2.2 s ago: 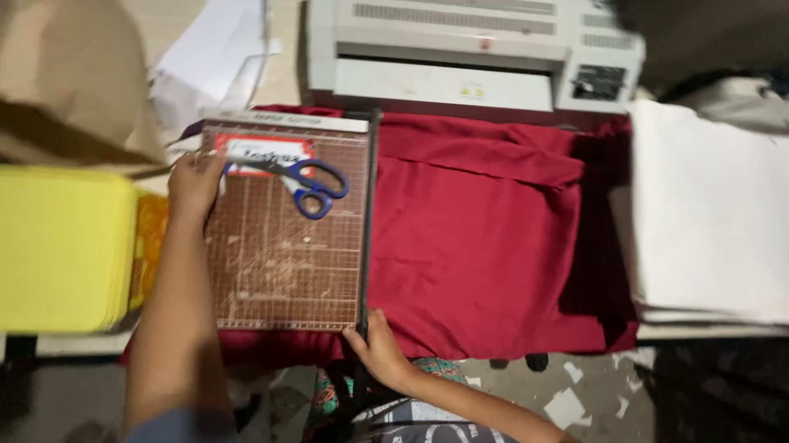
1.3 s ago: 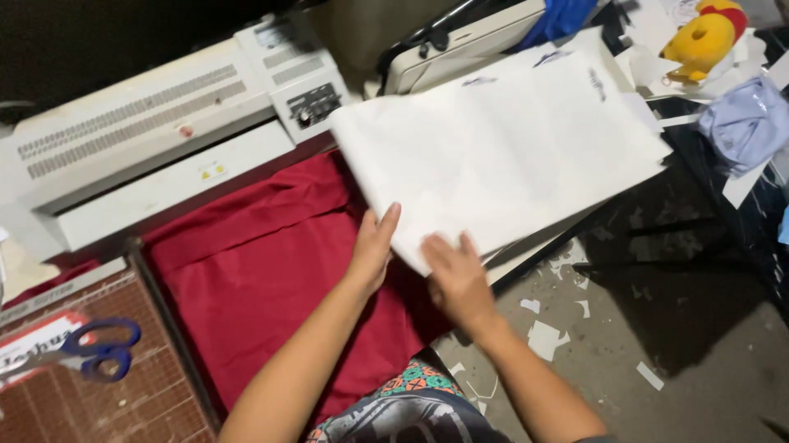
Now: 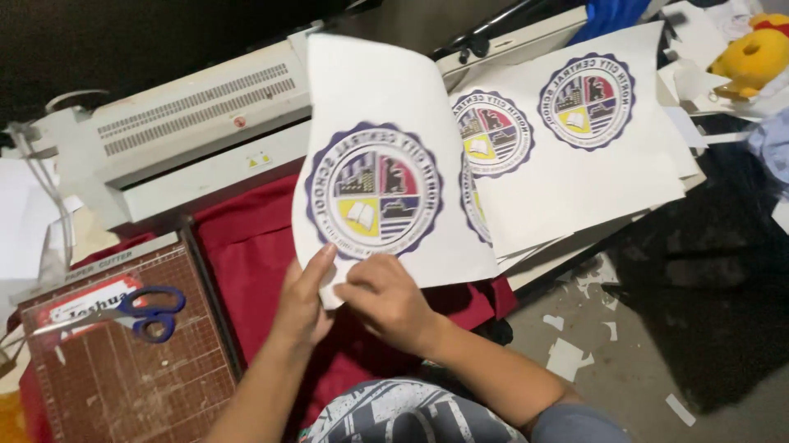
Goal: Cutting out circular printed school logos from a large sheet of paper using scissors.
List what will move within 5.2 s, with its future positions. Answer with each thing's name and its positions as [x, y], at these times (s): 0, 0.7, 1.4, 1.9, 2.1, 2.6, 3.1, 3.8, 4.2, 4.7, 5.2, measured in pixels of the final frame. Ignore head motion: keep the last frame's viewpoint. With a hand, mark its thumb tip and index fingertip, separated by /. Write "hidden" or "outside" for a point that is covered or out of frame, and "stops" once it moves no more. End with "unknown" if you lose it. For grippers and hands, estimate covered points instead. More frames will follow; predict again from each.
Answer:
blue-handled scissors: [121, 315] [121, 315] [121, 315] [121, 315] [121, 315] [121, 315] [121, 315] [64, 308] [202, 263] [264, 274] [267, 274]
long white sheet of printed school logos: [475, 166] [420, 183] [417, 208] [419, 189] [396, 203] [376, 218] [364, 216] [366, 214] [381, 215] stops
left hand: [328, 247]/[344, 231] [187, 269]/[181, 251] [53, 338]/[58, 316] [122, 350]/[109, 319] [137, 355]/[114, 324] [161, 352]/[139, 327] [183, 318]/[165, 319] [195, 315]/[169, 310] [192, 293]/[191, 302] [185, 293]/[185, 301] [192, 302]/[196, 294]
right hand: [353, 298]/[346, 280] [636, 191]/[620, 204] unknown

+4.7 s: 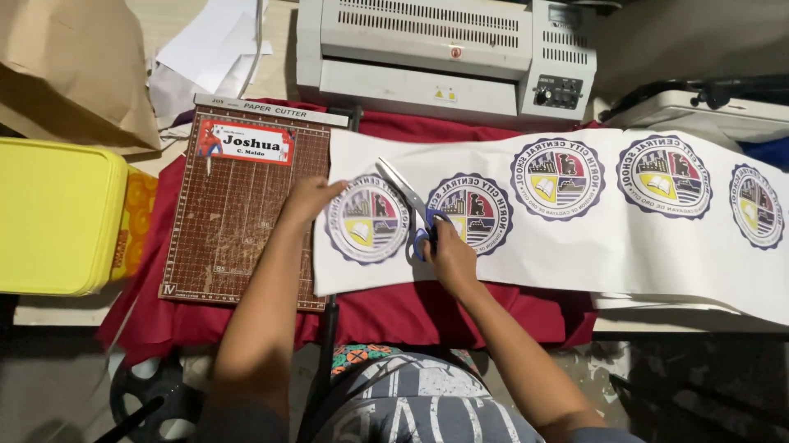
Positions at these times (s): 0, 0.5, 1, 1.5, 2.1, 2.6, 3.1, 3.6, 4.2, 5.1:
blue-handled scissors: [417, 209] [427, 211] [428, 215] [449, 231] [459, 265] [471, 339] [431, 320] [426, 316] [427, 298] [428, 284]
left hand: [347, 187]/[338, 194] [348, 197]/[349, 192] [346, 190]/[346, 188] [337, 205]/[314, 193] [380, 280]/[378, 276] [405, 260]/[406, 256] [402, 263]/[397, 254] [400, 261]/[396, 251] [406, 272]/[402, 262] [407, 279]/[409, 276]
right hand: [425, 242]/[436, 220] [429, 242]/[443, 220] [431, 249]/[445, 228] [451, 254]/[465, 237] [446, 288]/[453, 285] [514, 347]/[470, 374] [450, 323]/[428, 355] [428, 327]/[425, 353] [426, 307]/[421, 334] [424, 289]/[420, 312]

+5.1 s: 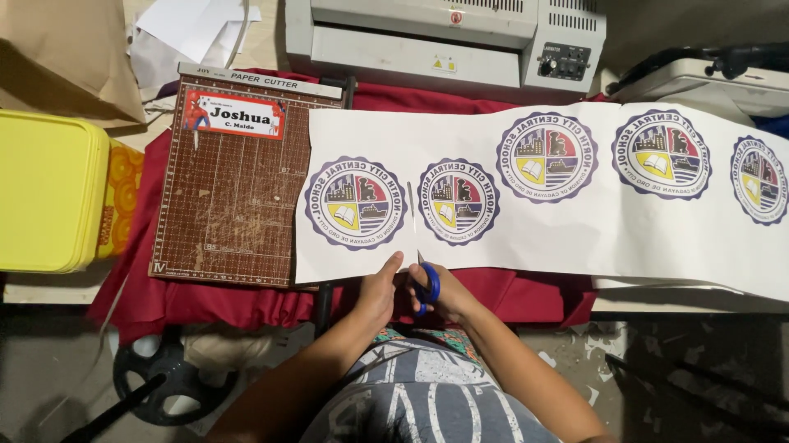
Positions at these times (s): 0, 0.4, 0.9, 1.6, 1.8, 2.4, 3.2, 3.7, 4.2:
blue-handled scissors: [419, 258] [421, 242] [418, 236] [411, 200] [411, 204] [417, 182] [417, 167] [420, 234] [421, 231]
long white sheet of printed school logos: [546, 192] [549, 192] [547, 189] [544, 182] [540, 182] [542, 187] [584, 191] stops
paper piece with a single school logo: hidden hidden hidden hidden hidden hidden [346, 179] [267, 115] [302, 111]
left hand: [398, 255]/[401, 252] [401, 260]/[406, 255] [398, 258]/[400, 250] [379, 243]/[381, 236] [378, 244]/[383, 239] [382, 249]/[387, 244] [361, 245]/[357, 233] [238, 190]/[241, 187] [258, 181]/[255, 183]
right hand: [414, 263]/[412, 287] [419, 246]/[410, 271] [410, 246]/[404, 260] [405, 207]/[389, 221] [404, 214]/[394, 224] [409, 188]/[394, 201] [408, 169]/[404, 188] [426, 256]/[416, 251] [432, 270]/[409, 249]

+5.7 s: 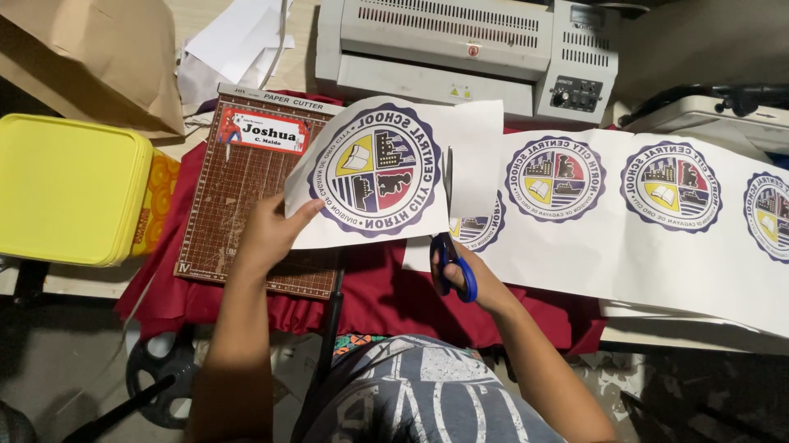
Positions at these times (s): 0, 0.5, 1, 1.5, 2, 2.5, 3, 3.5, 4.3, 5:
blue-handled scissors: [448, 236] [454, 233] [441, 221] [446, 183] [487, 167] [471, 204] [432, 239] [435, 233] stops
paper piece with a single school logo: [376, 170] [385, 186] [373, 193] [352, 222] [381, 190] [341, 164] [346, 153] [352, 158] [356, 168] [361, 180]
left hand: [319, 206]/[315, 195] [324, 214]/[322, 203] [316, 224]/[314, 216] [287, 228]/[289, 221] [312, 212]/[327, 203] [316, 198]/[323, 190] [320, 198]/[333, 188] [324, 202]/[335, 192] [324, 207]/[336, 204] [324, 210]/[335, 211]
right hand: [449, 271]/[435, 265] [450, 262]/[436, 259] [437, 248]/[421, 246] [440, 213]/[424, 211] [438, 201]/[449, 196] [441, 237]/[445, 231] [442, 287]/[407, 261] [441, 276]/[419, 263] [431, 268]/[424, 263] [431, 265]/[423, 261]

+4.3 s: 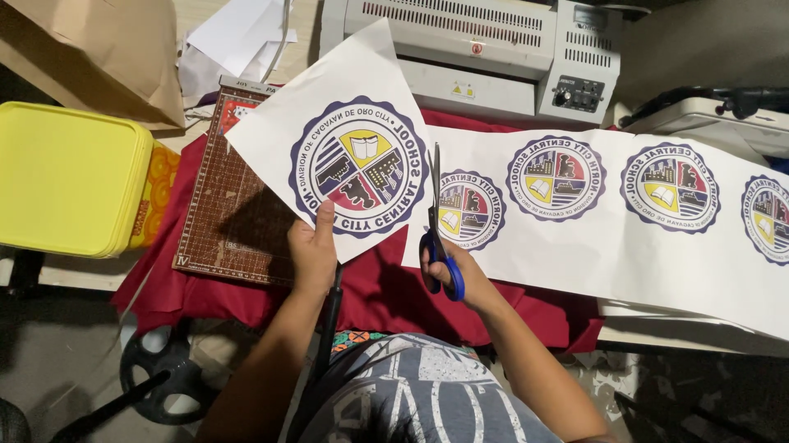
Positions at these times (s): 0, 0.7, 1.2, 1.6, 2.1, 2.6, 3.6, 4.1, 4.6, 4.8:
blue-handled scissors: [435, 231] [435, 230] [439, 235] [441, 231] [449, 232] [451, 236] [453, 244] [458, 233] [460, 231] [455, 238]
paper piece with a single school logo: [359, 167] [363, 179] [363, 183] [365, 190] [373, 202] [361, 204] [366, 233] [374, 206] [388, 170] [383, 171]
left hand: [326, 205]/[338, 202] [326, 209]/[336, 210] [320, 203]/[326, 201] [322, 205]/[330, 203] [328, 208]/[336, 205] [317, 203]/[327, 202] [325, 214]/[337, 213] [284, 152]/[335, 166] [351, 190]/[356, 189] [342, 186]/[348, 187]
right hand: [433, 269]/[425, 263] [433, 266]/[424, 261] [440, 271]/[433, 264] [441, 266]/[437, 262] [455, 268]/[443, 261] [453, 274]/[457, 267] [465, 285]/[456, 273] [453, 269]/[463, 266] [450, 260]/[454, 261] [448, 267]/[450, 266]

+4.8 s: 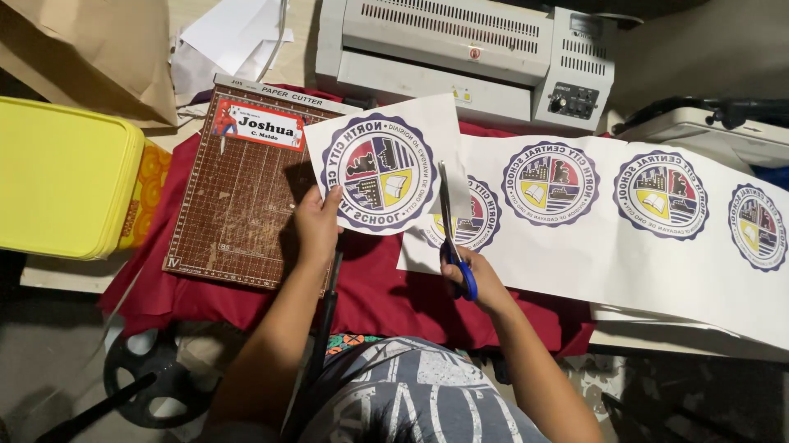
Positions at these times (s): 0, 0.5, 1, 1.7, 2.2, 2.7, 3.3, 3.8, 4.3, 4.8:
paper piece with a single school logo: [378, 172] [390, 179] [386, 183] [378, 198] [379, 211] [389, 206] [392, 191] [389, 191] stops
left hand: [338, 188]/[344, 188] [346, 194]/[349, 195] [337, 189]/[345, 185] [331, 189]/[338, 177] [330, 194]/[340, 178] [327, 207]/[366, 198] [355, 207]/[360, 198] [352, 205]/[359, 200] [340, 199]/[349, 193] [337, 196]/[347, 192]
right hand: [444, 269]/[445, 268] [452, 260]/[446, 261] [448, 266]/[450, 266] [456, 274]/[457, 272] [464, 274]/[464, 270] [456, 275]/[457, 271] [465, 274]/[454, 269] [453, 266]/[453, 267] [458, 271]/[450, 266] [458, 273]/[455, 269]

